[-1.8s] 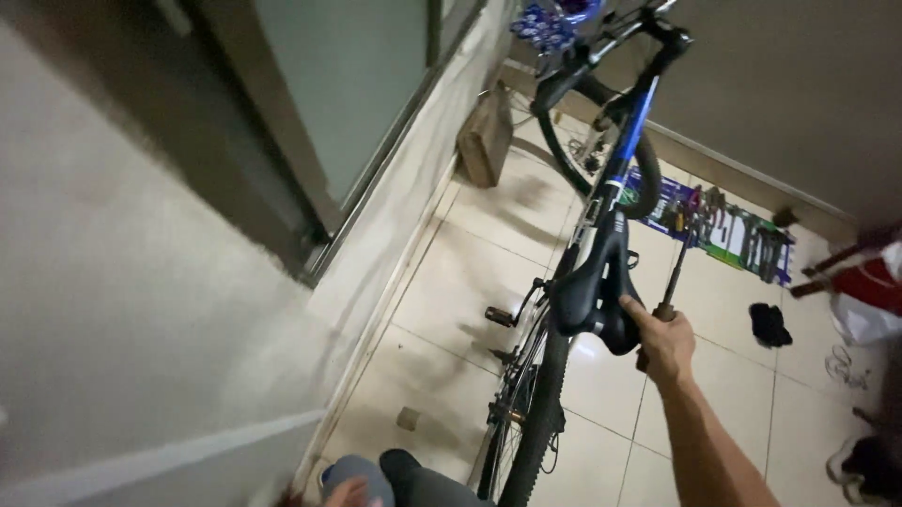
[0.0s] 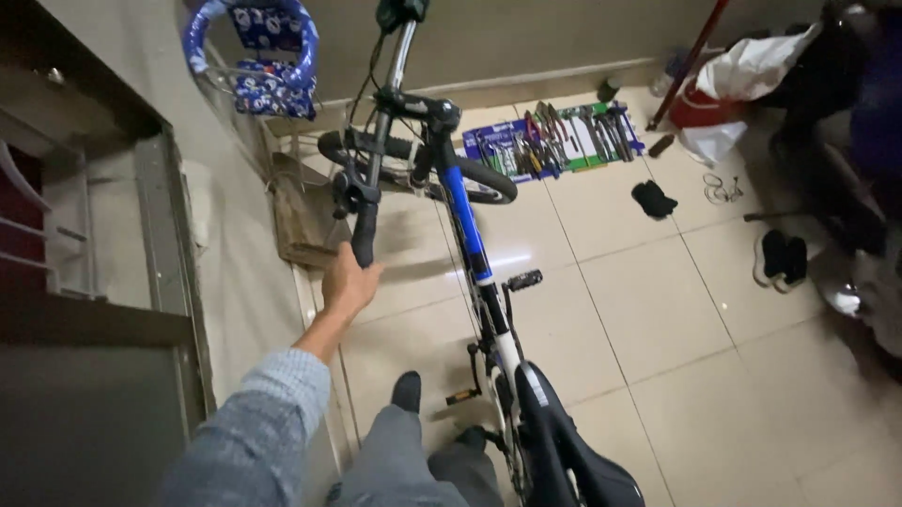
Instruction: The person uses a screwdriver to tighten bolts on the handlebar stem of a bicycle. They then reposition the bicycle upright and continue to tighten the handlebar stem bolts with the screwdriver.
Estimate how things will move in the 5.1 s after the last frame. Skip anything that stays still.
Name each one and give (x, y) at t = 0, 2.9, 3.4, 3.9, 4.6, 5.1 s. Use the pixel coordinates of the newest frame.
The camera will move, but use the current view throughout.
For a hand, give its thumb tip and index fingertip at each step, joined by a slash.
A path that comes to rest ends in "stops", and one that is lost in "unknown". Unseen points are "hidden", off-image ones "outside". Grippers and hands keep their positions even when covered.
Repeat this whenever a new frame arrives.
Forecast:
blue and white bicycle: (472, 246) (624, 215) (613, 222) (608, 206) (592, 193) (586, 192)
wooden-handled screwdriver: hidden hidden hidden (669, 319) (609, 106) (600, 73)
left hand: (379, 265)/(354, 256) (536, 112)/(517, 67) (524, 105)/(538, 71) (534, 87)/(561, 62) (521, 90)/(562, 63) (533, 89)/(559, 70)

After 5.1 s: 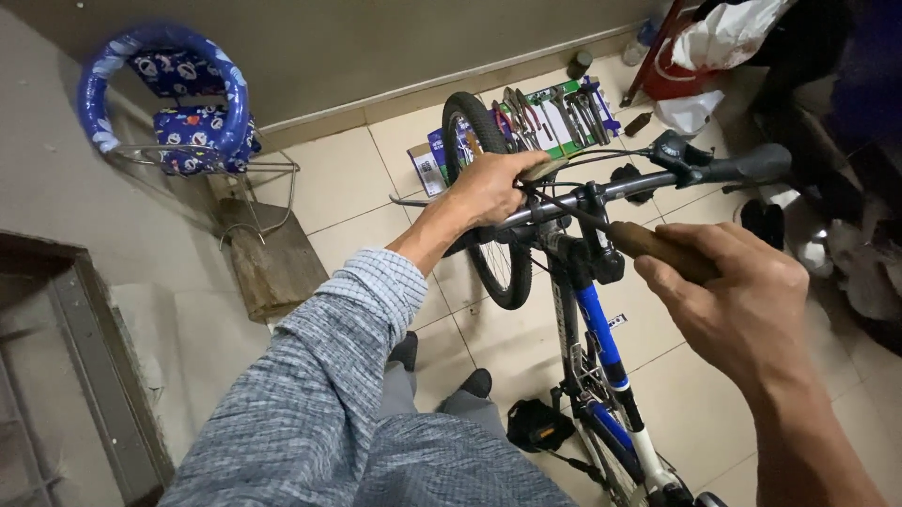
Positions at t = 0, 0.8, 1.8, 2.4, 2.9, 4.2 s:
wooden-handled screwdriver: (615, 232) (587, 182) (584, 154) (592, 159) (599, 167) (599, 172)
left hand: (522, 193)/(548, 164) (516, 191)/(548, 167) (518, 181)/(553, 168) (522, 188)/(536, 186) (551, 219)/(538, 183) (537, 232)/(543, 159)
right hand: (644, 261)/(658, 232) (591, 172)/(653, 183) (581, 152)/(626, 104) (595, 158)/(626, 139) (604, 167)/(636, 146) (613, 165)/(613, 165)

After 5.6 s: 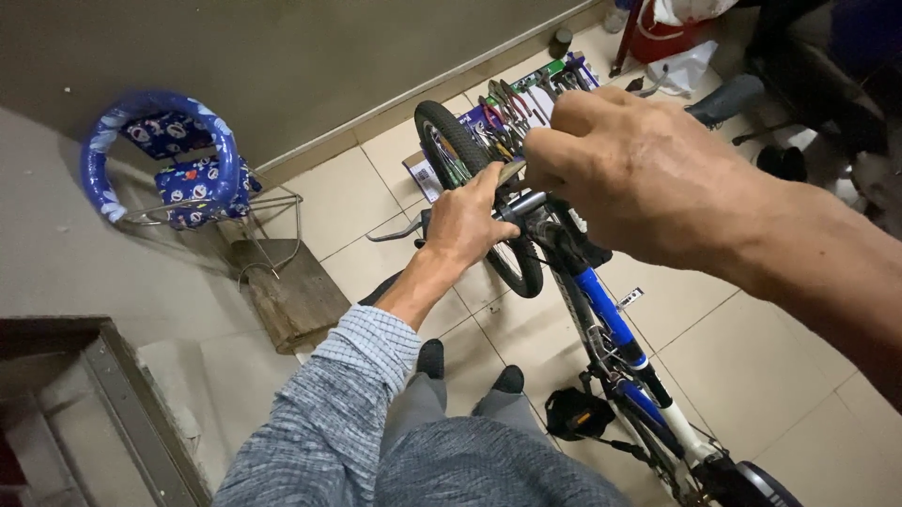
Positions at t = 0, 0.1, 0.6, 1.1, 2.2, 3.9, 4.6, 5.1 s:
wooden-handled screwdriver: (527, 177) (527, 180) (530, 178) (521, 187) (615, 193) hidden (730, 386) (706, 380)
left hand: (520, 232)/(500, 164) (519, 231)/(501, 165) (515, 229)/(502, 167) (521, 232)/(498, 162) (522, 238)/(493, 154) (434, 288)/(389, 237) (432, 286)/(391, 232) (446, 292)/(403, 238)
right hand: (569, 167)/(552, 174) (588, 174)/(549, 175) (531, 165)/(580, 151) (529, 172)/(589, 174) (626, 199)/(648, 201) unknown

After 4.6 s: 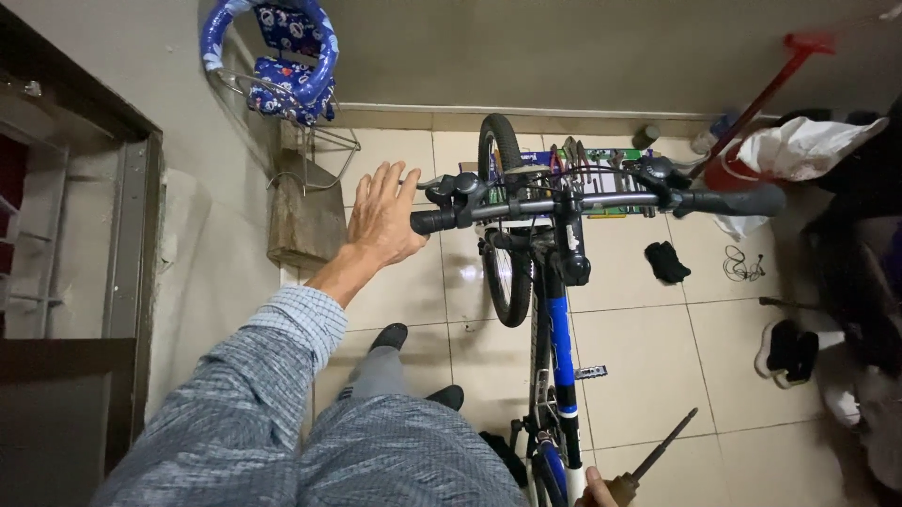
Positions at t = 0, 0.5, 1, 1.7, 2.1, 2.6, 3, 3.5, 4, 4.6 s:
blue and white bicycle: (560, 338) (558, 339) (540, 315) (530, 300) (525, 287) (528, 287) (527, 283) (537, 282) (551, 303) (550, 290)
wooden-handled screwdriver: (634, 476) (612, 442) (545, 354) (511, 313) (499, 296) (498, 291) (501, 282) (478, 211) (475, 209) (474, 193)
left hand: (424, 238)/(415, 174) (432, 247)/(422, 182) (436, 302)/(411, 223) (462, 202)/(471, 215) (479, 204)/(466, 213) (485, 205)/(473, 210) (482, 205)/(469, 210) (484, 199)/(463, 202) (483, 202)/(472, 218) (486, 203)/(468, 219)
right hand: (589, 462)/(593, 495) (583, 471)/(592, 453) (536, 386)/(553, 371) (508, 354)/(531, 327) (494, 336)/(522, 311) (490, 332)/(516, 301) (521, 340)/(505, 285) (458, 249)/(484, 220) (439, 248)/(479, 243) (466, 235)/(476, 253)

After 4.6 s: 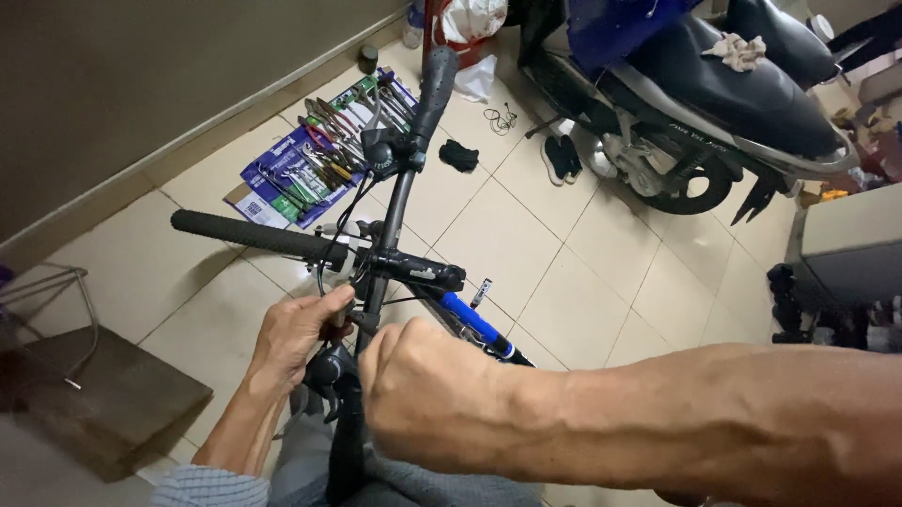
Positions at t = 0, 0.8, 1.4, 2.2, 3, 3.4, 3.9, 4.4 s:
blue and white bicycle: (468, 315) (438, 324) (432, 325) (428, 324) (437, 329) stops
wooden-handled screwdriver: (366, 327) (447, 341) (435, 347) (429, 339) (444, 347) (427, 348) (420, 348) (431, 338)
left hand: (352, 289)/(347, 315) (333, 288)/(352, 315) (343, 299)/(336, 324) (342, 299)/(329, 326) (327, 299)/(355, 321) (341, 313)/(347, 315) (336, 309)/(353, 321) (349, 334)/(357, 319)
right hand: (400, 375)/(421, 378) (499, 343)/(453, 352) (467, 380)/(443, 343) (494, 370)/(437, 341) (481, 374)/(461, 340) (463, 374)/(448, 346) (452, 379)/(429, 350) (465, 360)/(455, 325)

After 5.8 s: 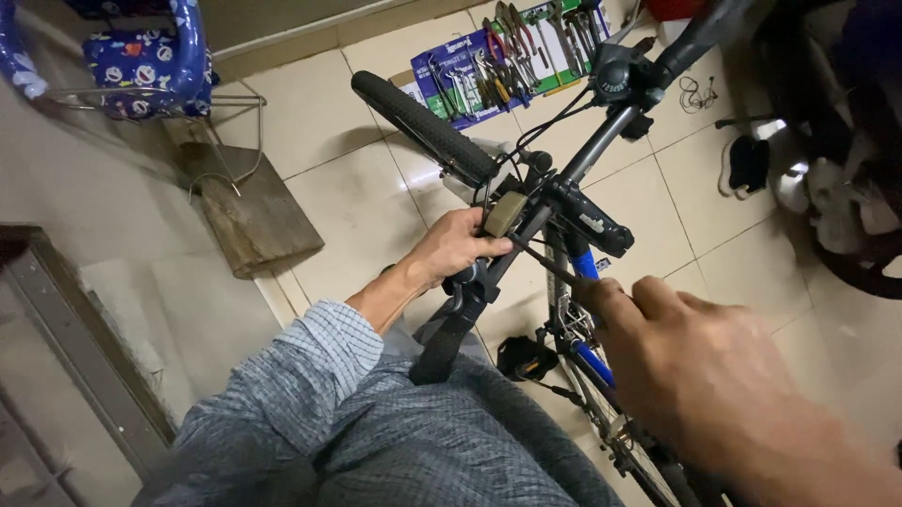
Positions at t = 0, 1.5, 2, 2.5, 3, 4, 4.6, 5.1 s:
blue and white bicycle: (585, 270) (600, 313) (603, 312) (595, 315) (598, 293) (614, 292) stops
wooden-handled screwdriver: (581, 287) (562, 246) (566, 249) (569, 249) (667, 258) (561, 316) stops
right hand: (605, 330)/(595, 288) (639, 261)/(610, 284) (629, 271)/(593, 281) (608, 277)/(585, 243) (724, 274)/(713, 271) (517, 252)/(524, 263) stops

